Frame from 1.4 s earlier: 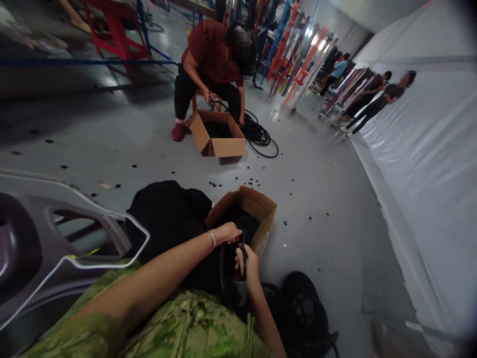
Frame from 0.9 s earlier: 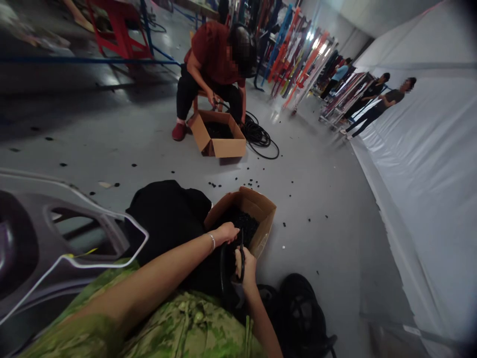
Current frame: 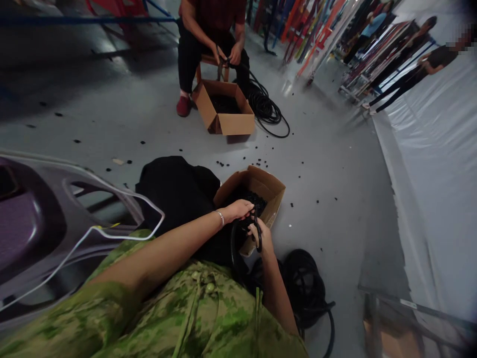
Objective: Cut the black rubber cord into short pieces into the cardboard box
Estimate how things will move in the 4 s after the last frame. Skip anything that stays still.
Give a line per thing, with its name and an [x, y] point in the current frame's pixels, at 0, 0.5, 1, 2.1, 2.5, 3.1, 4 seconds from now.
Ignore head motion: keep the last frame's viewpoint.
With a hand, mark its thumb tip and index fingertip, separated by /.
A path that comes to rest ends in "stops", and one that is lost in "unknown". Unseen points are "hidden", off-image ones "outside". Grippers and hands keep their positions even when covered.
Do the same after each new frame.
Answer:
left hand: [256, 206]/[253, 213] [258, 208]/[253, 217] [257, 208]/[251, 216] [250, 214]/[247, 219] [249, 214]/[247, 219] [250, 214]/[247, 219] [253, 212]/[250, 218]
right hand: [251, 224]/[250, 216] [250, 224]/[248, 218] [251, 226]/[250, 221] [250, 224]/[247, 226] stops

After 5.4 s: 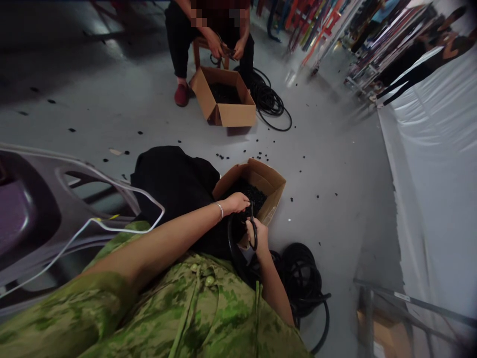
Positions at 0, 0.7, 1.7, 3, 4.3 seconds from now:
right hand: [247, 221]/[245, 219] [250, 219]/[249, 214] [250, 215]/[248, 210] [251, 214]/[250, 222] [246, 218]/[245, 230]

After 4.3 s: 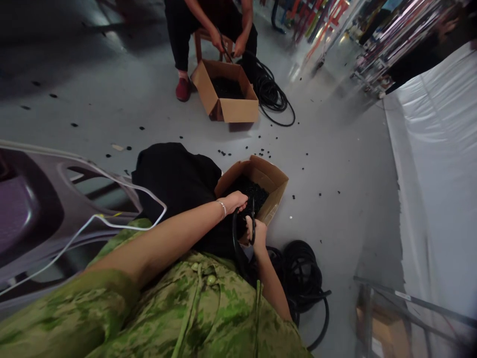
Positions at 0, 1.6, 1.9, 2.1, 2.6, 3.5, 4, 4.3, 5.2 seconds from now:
long black rubber cord: [236, 223] [235, 211] [233, 223] [232, 230] [231, 229] stops
left hand: [248, 199]/[248, 203] [241, 181]/[239, 183] [241, 189]/[245, 192] [247, 185]/[249, 192] [251, 197]/[248, 201] [249, 203]/[248, 205] stops

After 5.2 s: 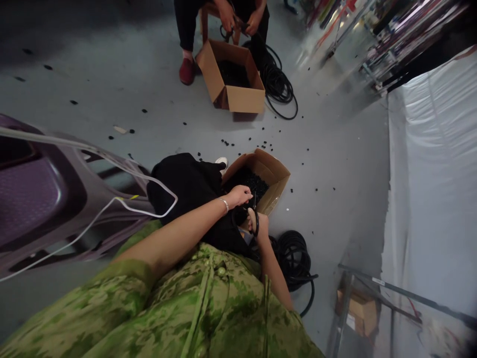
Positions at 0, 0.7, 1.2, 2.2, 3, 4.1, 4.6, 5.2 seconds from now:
left hand: [252, 196]/[252, 199] [252, 197]/[251, 201] [250, 194]/[251, 197] [256, 198]/[254, 202] [256, 198]/[254, 201] [252, 194]/[251, 197] [253, 188]/[254, 190] [251, 185]/[251, 187]
right hand: [250, 208]/[247, 220] [249, 208]/[247, 218] [247, 211]/[246, 222] [252, 211]/[251, 220] [249, 214]/[250, 227] [249, 209]/[246, 220] [246, 218]/[243, 225] [242, 217]/[240, 222]

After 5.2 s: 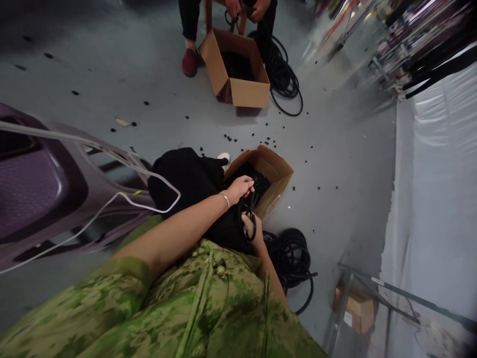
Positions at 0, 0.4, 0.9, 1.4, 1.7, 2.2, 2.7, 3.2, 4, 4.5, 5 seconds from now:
black-handled scissors: [252, 219] [263, 212] [260, 210] [259, 212] [257, 215] [257, 216] [255, 215] [251, 217] [256, 216] [254, 214] [237, 217]
long black rubber cord: [240, 207] [238, 211] [237, 211] [235, 211] [235, 213] [233, 213] [233, 213] [233, 215] [237, 214] [239, 210] [237, 200]
left hand: [253, 182]/[254, 184] [257, 186]/[256, 187] [257, 190]/[256, 193] [256, 191]/[255, 193] [257, 193]/[256, 194] [255, 196]/[253, 198] [255, 196]/[252, 198] [249, 197]/[250, 201] [253, 196]/[253, 199] [253, 194]/[252, 198] [249, 181]/[249, 185]
right hand: [243, 214]/[242, 219] [254, 209]/[254, 216] [252, 207]/[253, 212] [251, 207]/[252, 218] [250, 210]/[251, 222] [249, 210]/[248, 220] [248, 209]/[248, 221] [244, 211]/[245, 224] [250, 210]/[249, 220] [247, 207]/[246, 218] [231, 215]/[234, 223]

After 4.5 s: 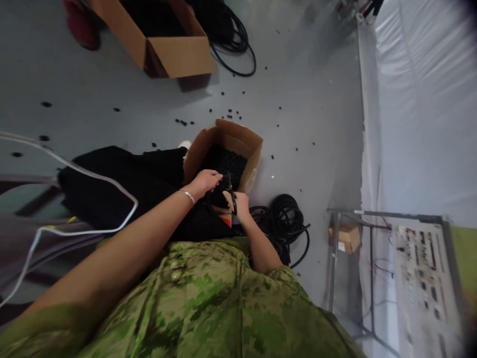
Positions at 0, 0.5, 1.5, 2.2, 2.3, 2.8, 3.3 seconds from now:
black-handled scissors: [233, 196] [217, 204] [235, 196] stops
long black rubber cord: [212, 198] [205, 189] [212, 196] stops
left hand: [223, 177]/[222, 181] [213, 165]/[214, 169] [227, 170]/[226, 176] [229, 173]/[228, 180] stops
right hand: [223, 191]/[226, 202] [209, 205]/[216, 211] [226, 193]/[228, 200] stops

